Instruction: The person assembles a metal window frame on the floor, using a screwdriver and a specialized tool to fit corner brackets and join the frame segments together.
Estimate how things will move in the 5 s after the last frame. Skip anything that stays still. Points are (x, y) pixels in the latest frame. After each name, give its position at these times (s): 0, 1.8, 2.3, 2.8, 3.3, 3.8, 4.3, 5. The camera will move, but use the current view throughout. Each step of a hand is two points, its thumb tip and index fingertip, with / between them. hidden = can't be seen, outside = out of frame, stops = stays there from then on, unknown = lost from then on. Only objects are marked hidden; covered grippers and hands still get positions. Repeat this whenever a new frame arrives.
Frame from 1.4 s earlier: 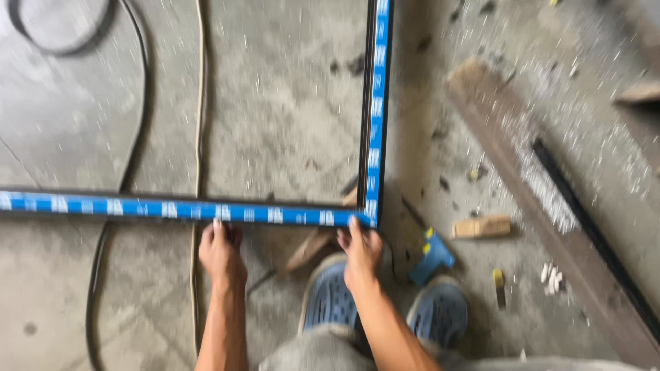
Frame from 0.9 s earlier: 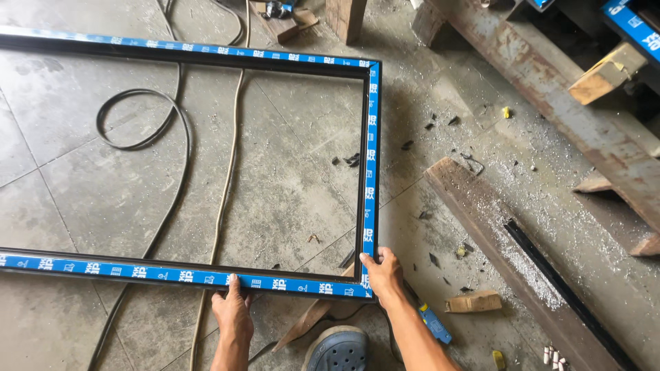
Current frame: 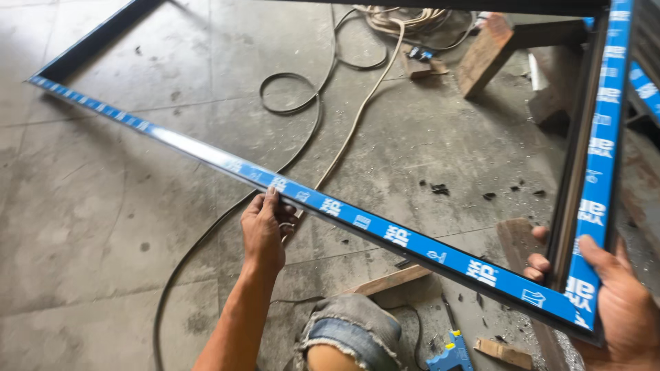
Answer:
black metal window frame with blue tape: (340, 213) outside hidden outside (373, 226) (276, 3) (148, 51) outside
left hand: (276, 188)/(280, 205) (169, 67)/(121, 21) outside outside outside (268, 23)/(279, 35) (156, 90)/(191, 99) (134, 164)/(155, 201)

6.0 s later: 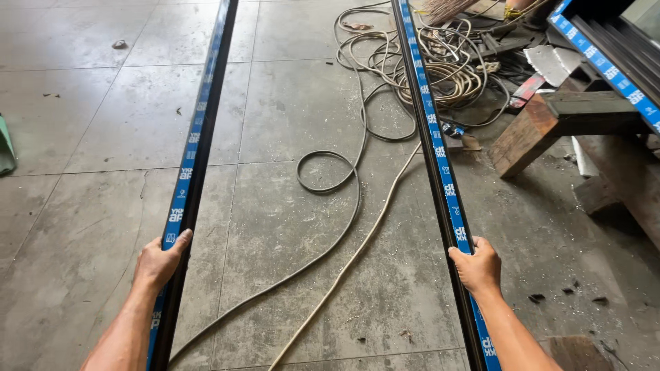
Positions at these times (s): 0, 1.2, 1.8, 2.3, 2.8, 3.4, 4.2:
black metal window frame with blue tape: (435, 155) (412, 187) (418, 228) (416, 260) (406, 276) (410, 289) (408, 287)
left hand: (187, 231)/(179, 250) (432, 344)/(420, 332) (442, 321)/(439, 331) (430, 314)/(412, 314) (417, 333)/(399, 331) outside/(400, 366) outside/(402, 366)
right hand: (452, 248)/(462, 244) (417, 251)/(423, 255) (433, 247)/(440, 264) outside outside outside outside

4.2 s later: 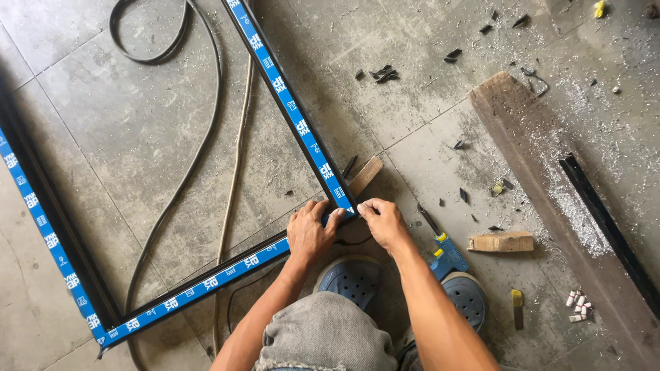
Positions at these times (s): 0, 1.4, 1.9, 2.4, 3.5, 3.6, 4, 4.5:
black metal window frame with blue tape: (299, 124) (307, 134) (316, 151) (235, 271) stops
tapered wooden wedge: (362, 179) (362, 179) (362, 179) (362, 179) (362, 179) (362, 179) (362, 179) (327, 251)
small blade with yellow taped handle: (518, 307) (518, 307) (518, 307) (533, 298) (383, 212) (368, 204) (355, 179) (350, 186)
left hand: (343, 209)/(329, 203) (350, 230)/(332, 203) (342, 240)/(330, 230) (345, 279)/(329, 264) (328, 260)/(324, 237) (325, 242)/(319, 232) (376, 225)/(381, 222) (351, 239)/(334, 229)
right hand: (357, 204)/(358, 208) (391, 202)/(376, 187) (529, 309)/(549, 298) (523, 298)/(535, 291) (378, 205)/(364, 198) (375, 205)/(364, 194) (344, 191)/(346, 172) (340, 201)/(345, 194)

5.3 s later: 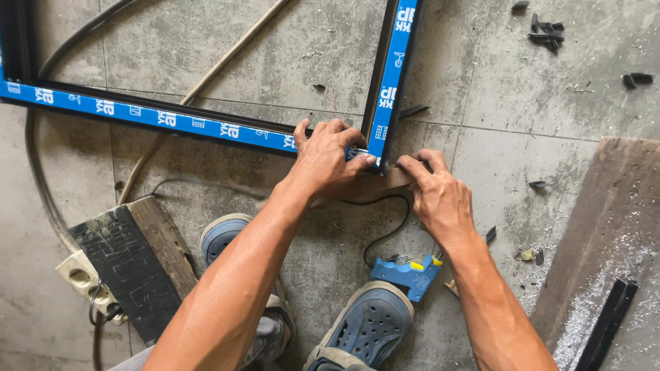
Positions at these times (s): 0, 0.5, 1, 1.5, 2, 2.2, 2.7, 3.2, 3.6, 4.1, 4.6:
tapered wooden wedge: (361, 185) (359, 187) (299, 188) stops
small blade with yellow taped handle: hidden hidden (398, 188) (411, 180) (427, 182) (424, 186) (413, 198) (403, 182) (397, 191) (406, 183) (410, 178)
left hand: (372, 162)/(362, 149) (376, 174)/(363, 152) (376, 174)/(361, 151) (380, 178)/(360, 151) (373, 179)/(366, 152) (371, 178)/(365, 151) (371, 178)/(366, 152) (371, 177)/(366, 151) (372, 176)/(366, 151) (373, 176)/(368, 153) (372, 185)/(378, 179)
right hand: (415, 185)/(398, 166) (409, 189)/(397, 167) (384, 184)/(390, 180) (395, 184)/(394, 182) (430, 175)/(435, 167) (427, 179)/(436, 177) (412, 199)/(412, 194) (408, 186)/(411, 180) (380, 185)/(393, 179) (389, 179)/(391, 184) (389, 179)/(393, 180)

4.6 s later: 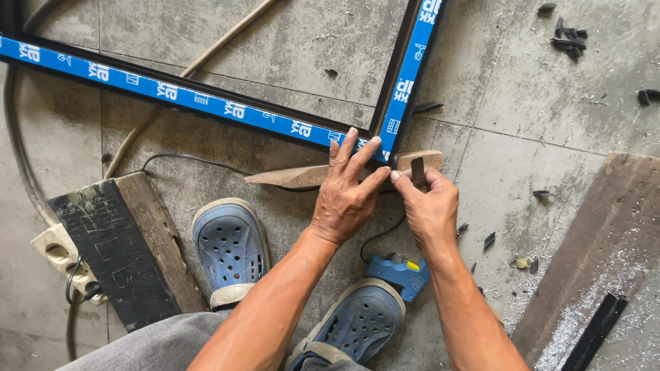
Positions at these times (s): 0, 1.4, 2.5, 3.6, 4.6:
tapered wooden wedge: (320, 176) (320, 176) (320, 176) (320, 176) (375, 174)
small blade with yellow taped handle: (419, 175) hidden hidden (409, 183) (439, 186)
left hand: (380, 179)/(387, 173) (391, 174)/(381, 173) (389, 174)/(376, 172) (394, 159)/(380, 142) (369, 170)/(368, 134)
right hand: (397, 174)/(400, 176) (410, 191)/(401, 166) (423, 209)/(416, 185) (390, 173)/(391, 183) (416, 172)/(443, 166)

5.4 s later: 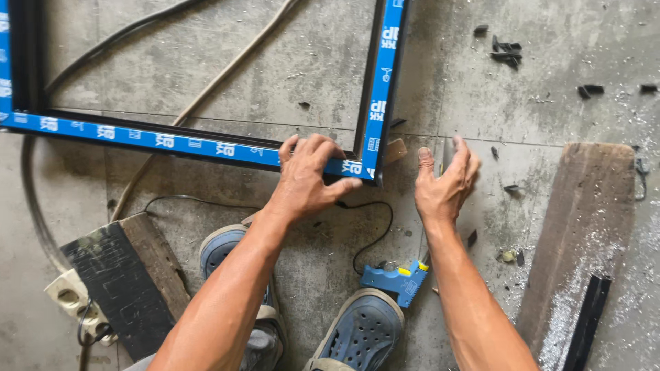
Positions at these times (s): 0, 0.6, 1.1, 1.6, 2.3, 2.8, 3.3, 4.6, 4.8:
blue pistol-grip soldering iron: (399, 280) (399, 280) (399, 280) (399, 280) (399, 280) (399, 280) (399, 280) (436, 299) (450, 296)
left hand: (354, 185)/(342, 158) (357, 172)/(342, 158) (356, 172)/(341, 158) (354, 171)/(340, 158) (348, 159)/(340, 157) (349, 164)/(343, 154) (302, 133)/(301, 105) (386, 181)/(383, 182) (382, 177)/(365, 181)
right hand: (427, 145)/(451, 139) (375, 159)/(373, 171) (381, 165)/(378, 173) (379, 169)/(376, 179) (360, 181)/(358, 189) (454, 161)/(456, 165) (381, 198)/(378, 208) (410, 290)/(439, 292) (432, 293)/(447, 281)

